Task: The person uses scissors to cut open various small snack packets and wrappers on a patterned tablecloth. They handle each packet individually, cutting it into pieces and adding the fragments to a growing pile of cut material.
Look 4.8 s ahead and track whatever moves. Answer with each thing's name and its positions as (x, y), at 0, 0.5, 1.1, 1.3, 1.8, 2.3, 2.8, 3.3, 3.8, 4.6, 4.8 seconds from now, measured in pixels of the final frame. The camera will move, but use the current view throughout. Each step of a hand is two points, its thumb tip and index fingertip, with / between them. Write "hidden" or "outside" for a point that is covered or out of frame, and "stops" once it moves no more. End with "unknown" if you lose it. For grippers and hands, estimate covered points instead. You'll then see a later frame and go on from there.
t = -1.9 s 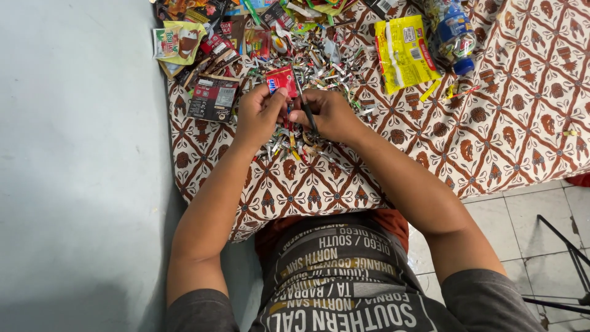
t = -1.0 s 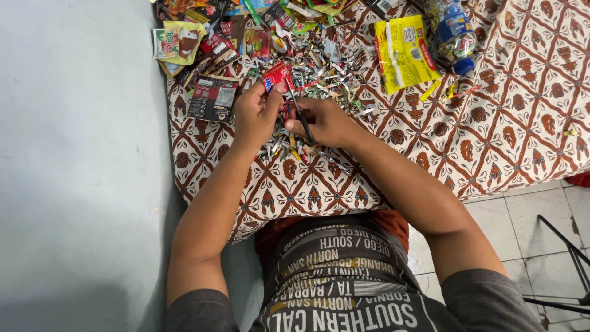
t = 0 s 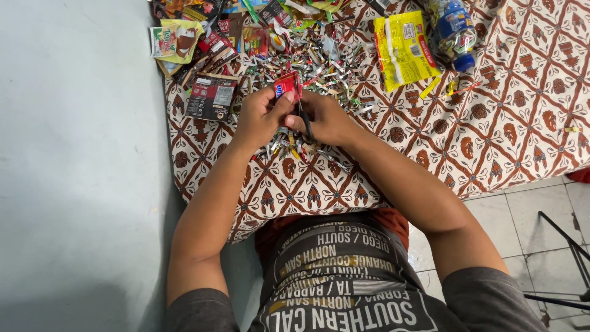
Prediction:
small red wrapper with blue logo: (287, 86) (283, 83) (282, 82) (272, 79) (278, 80) (286, 87) (282, 85) (286, 90) (281, 86) (279, 83) (278, 80)
left hand: (291, 90)/(289, 109) (288, 91)/(288, 110) (288, 91)/(288, 109) (278, 84)/(279, 102) (283, 89)/(282, 105) (290, 95)/(290, 108) (289, 91)/(288, 111) (294, 95)/(288, 116) (291, 93)/(293, 108) (285, 88)/(287, 105) (282, 87)/(285, 103)
right hand: (279, 119)/(285, 114) (277, 118)/(285, 114) (277, 118)/(286, 114) (282, 128)/(287, 121) (284, 125)/(290, 119) (279, 124)/(287, 115) (282, 128)/(291, 111) (282, 122)/(288, 108) (289, 118)/(296, 107) (284, 128)/(290, 120) (281, 130)/(289, 122)

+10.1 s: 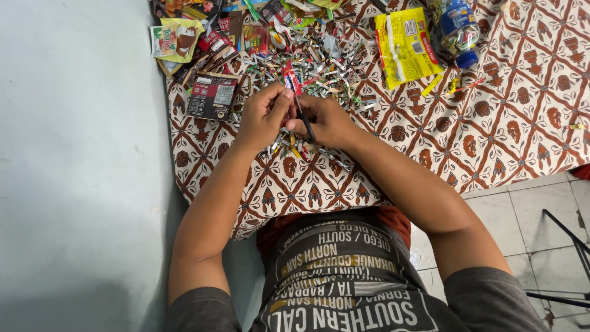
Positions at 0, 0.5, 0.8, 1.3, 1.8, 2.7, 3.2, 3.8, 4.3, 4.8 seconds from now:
black-handled scissors: (300, 109) (300, 106) (305, 101) (310, 97) (311, 94) (308, 99) (297, 112) (298, 117) (301, 113) (304, 110)
small red wrapper with blue logo: (290, 81) (291, 81) (280, 75) hidden hidden hidden hidden hidden hidden hidden
red and black Kapal Api coffee sachet: (211, 96) (211, 96) (211, 96) (211, 96) (211, 96) (225, 83) (263, 75) (257, 61) (260, 64) (262, 67)
left hand: (289, 89)/(291, 108) (291, 91)/(291, 110) (280, 85)/(286, 105) (271, 94)/(274, 91) (279, 92)/(276, 95) (225, 91)/(228, 73) (236, 73)/(244, 71) (248, 66)/(256, 76) (255, 70)/(261, 79) (280, 90)/(277, 90)
right hand: (283, 125)/(290, 120) (282, 123)/(291, 120) (286, 113)/(292, 112) (288, 107)/(293, 93) (290, 106)/(296, 92) (290, 112)/(296, 102) (289, 132)/(292, 129) (292, 132)/(287, 139) (296, 117)/(285, 131) (304, 114)/(290, 130)

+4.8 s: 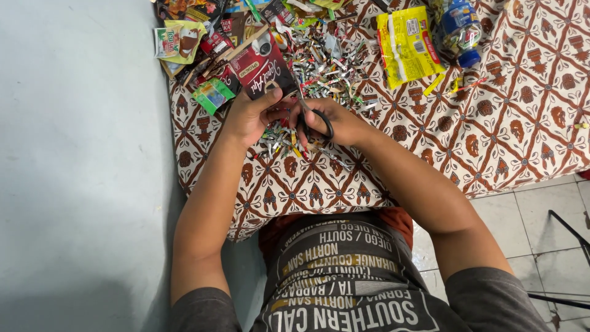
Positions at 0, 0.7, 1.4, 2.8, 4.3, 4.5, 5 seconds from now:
black-handled scissors: (305, 109) (305, 109) (307, 106) (322, 82) (337, 75) stops
red and black Kapal Api coffee sachet: (263, 65) (262, 67) (265, 70) (281, 82) (279, 73) (280, 69) (283, 70)
left hand: (281, 89)/(278, 89) (281, 90)/(278, 94) (286, 92)/(281, 97) (300, 108)/(294, 110) (288, 99)/(290, 101) (284, 91)/(290, 97) (290, 100)/(292, 105)
right hand: (305, 112)/(291, 128) (302, 116)/(290, 129) (307, 107)/(292, 122) (322, 89)/(308, 85) (309, 90)/(316, 76) stops

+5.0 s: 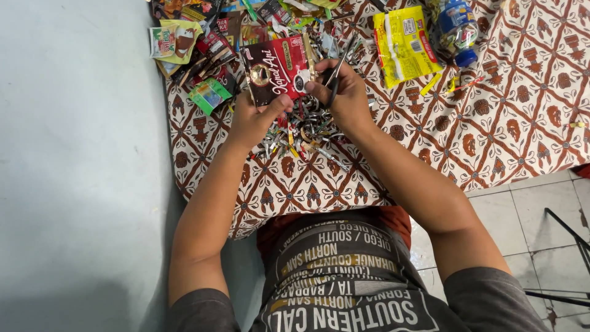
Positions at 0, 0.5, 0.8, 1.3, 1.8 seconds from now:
black-handled scissors: (336, 74) (330, 77) (333, 74) (298, 117) (300, 111)
red and black Kapal Api coffee sachet: (279, 69) (275, 74) (270, 71) (246, 58) (255, 64)
left hand: (287, 99)/(289, 104) (281, 94)/(281, 96) (270, 84)/(276, 90) (248, 74)/(258, 80) (258, 80)/(271, 89)
right hand: (307, 87)/(314, 73) (303, 91)/(310, 79) (309, 83)/(309, 79) (287, 128)/(287, 131) (287, 124)/(288, 127)

